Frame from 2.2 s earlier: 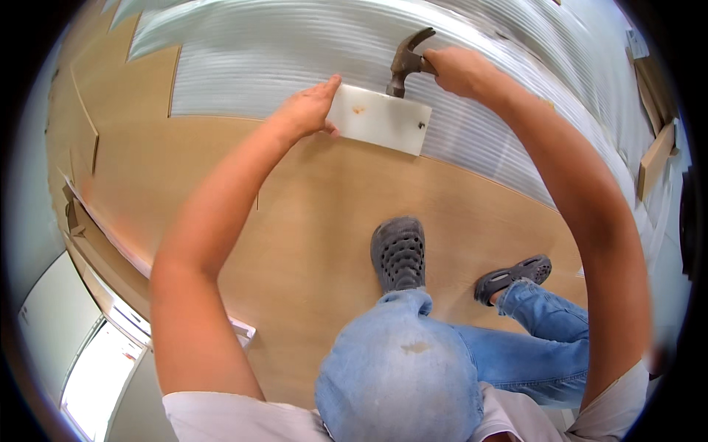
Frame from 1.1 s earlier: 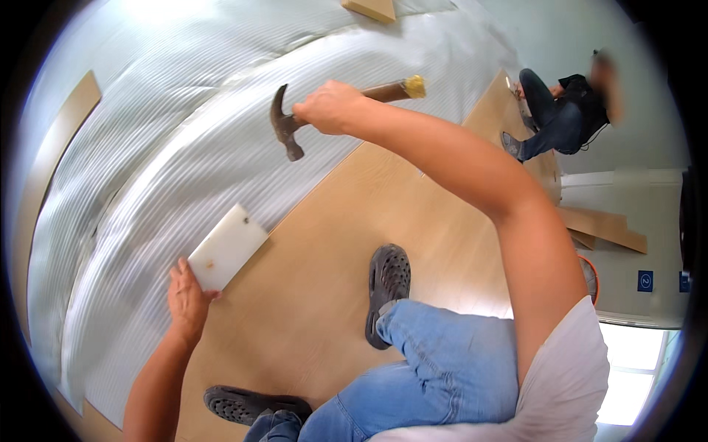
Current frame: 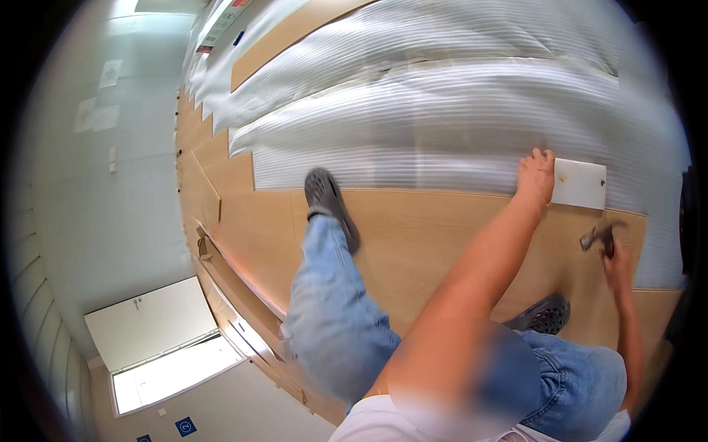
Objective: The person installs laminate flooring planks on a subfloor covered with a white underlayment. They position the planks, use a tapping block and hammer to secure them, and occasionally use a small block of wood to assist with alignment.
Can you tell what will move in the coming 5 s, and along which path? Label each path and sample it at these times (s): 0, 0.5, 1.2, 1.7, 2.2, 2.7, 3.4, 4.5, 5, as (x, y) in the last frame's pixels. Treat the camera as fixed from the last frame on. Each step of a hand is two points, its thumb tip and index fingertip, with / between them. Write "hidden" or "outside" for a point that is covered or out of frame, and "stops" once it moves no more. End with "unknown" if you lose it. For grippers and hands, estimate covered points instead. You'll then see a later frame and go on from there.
claw hammer with wooden handle: (608, 243) (592, 311) (582, 313) (581, 315) (585, 316) (659, 283) (657, 281) (667, 291) (672, 294)
white rectangular tapping block: (576, 183) (574, 176) (640, 247) (638, 249) (640, 249) (644, 250) hidden (649, 256) (646, 254)
left hand: (546, 200)/(544, 152) (551, 198)/(568, 151) (647, 226)/(657, 243) (642, 240)/(653, 254) (612, 272)/(642, 259) (606, 287)/(639, 257) unknown
right hand: (605, 250)/(609, 245) (585, 303)/(592, 307) (576, 307)/(585, 309) (575, 309)/(584, 310) (582, 308)/(588, 313) (662, 279)/(664, 276) (658, 282)/(661, 275) (668, 299)/(674, 287) (666, 285)/(671, 275)

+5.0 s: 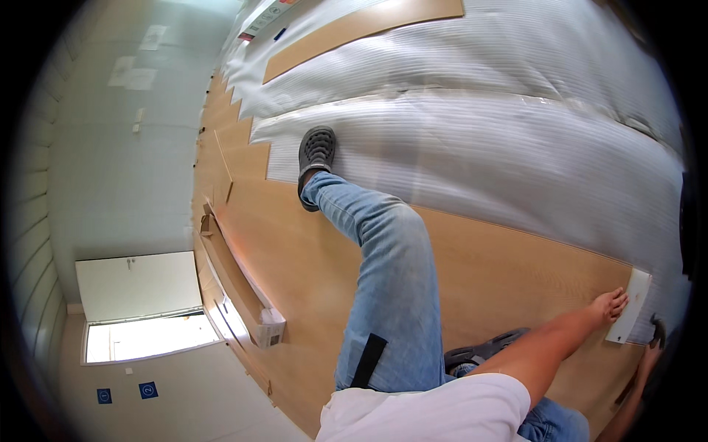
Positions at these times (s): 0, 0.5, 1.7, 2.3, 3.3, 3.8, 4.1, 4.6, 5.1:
claw hammer with wooden handle: (650, 351) (646, 358) (646, 342) (646, 336) (403, 205) (330, 153) (316, 152) (316, 158) (333, 123)
white rectangular tapping block: (629, 306) (636, 313) (634, 306) (635, 310) (363, 220) (321, 171) (310, 168) (306, 173) (302, 171)
left hand: (609, 320)/(619, 314) (607, 322)/(617, 315) (599, 330)/(620, 312) (456, 177)/(455, 165) (331, 243)/(320, 223) (329, 225)/(321, 208) (316, 196)/(303, 189) (313, 195)/(303, 185) (313, 191)/(303, 181)
right hand: (646, 342)/(653, 332) (638, 349)/(646, 339) (644, 332)/(647, 327) (645, 327)/(648, 325) (366, 213)/(370, 200) (312, 163)/(317, 157) (302, 159)/(306, 155) (302, 162)/(306, 157) (315, 136)/(320, 129)

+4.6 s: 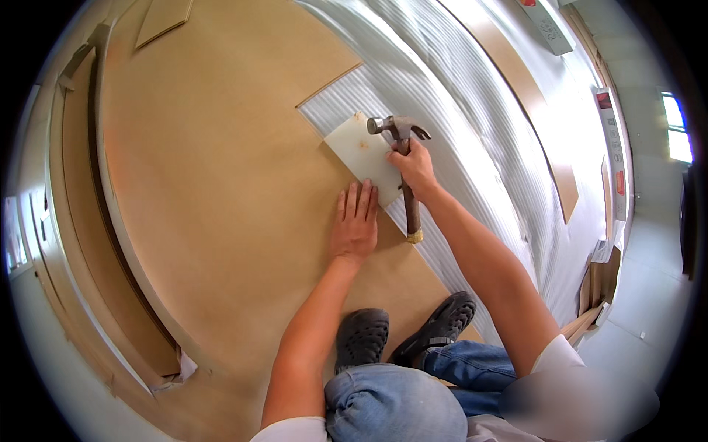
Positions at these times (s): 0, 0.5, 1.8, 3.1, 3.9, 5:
claw hammer with wooden handle: (406, 164) (456, 156) (455, 162) (453, 153) stops
white rectangular tapping block: (367, 158) (374, 156) (402, 141) (421, 143) stops
left hand: (372, 211)/(371, 186) (380, 209)/(377, 184) (363, 218)/(366, 198) (367, 216)/(371, 197) (366, 217)/(368, 197) (309, 185)/(310, 168)
right hand: (391, 152)/(396, 148) (432, 143)/(444, 146) (413, 140)/(416, 132) (356, 143)/(355, 144) (353, 140)/(354, 144) (394, 186)/(392, 194)

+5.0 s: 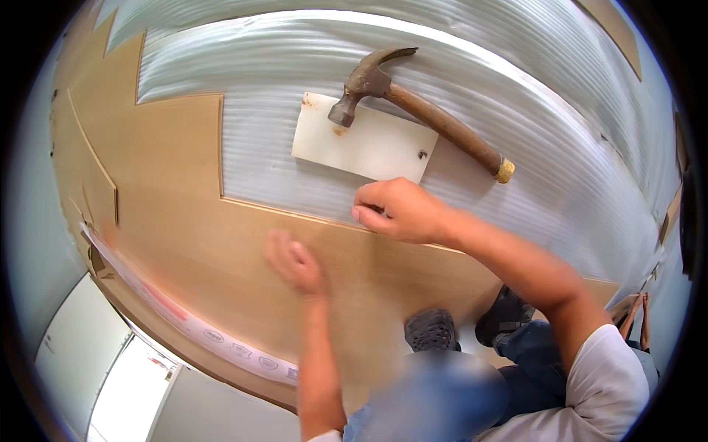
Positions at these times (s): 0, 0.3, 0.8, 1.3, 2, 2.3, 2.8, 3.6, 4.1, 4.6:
left hand: (295, 244)/(283, 230) (249, 219)/(243, 200) (272, 218)/(262, 199) (276, 217)/(266, 202) (201, 35)/(185, 25) outside (210, 4)/outside outside outside outside
right hand: (359, 214)/(367, 217) (373, 173)/(366, 159) (422, 134)/(420, 90) (412, 122)/(415, 86) (270, 33)/(264, 5) (276, 39)/(269, 8) outside outside outside outside

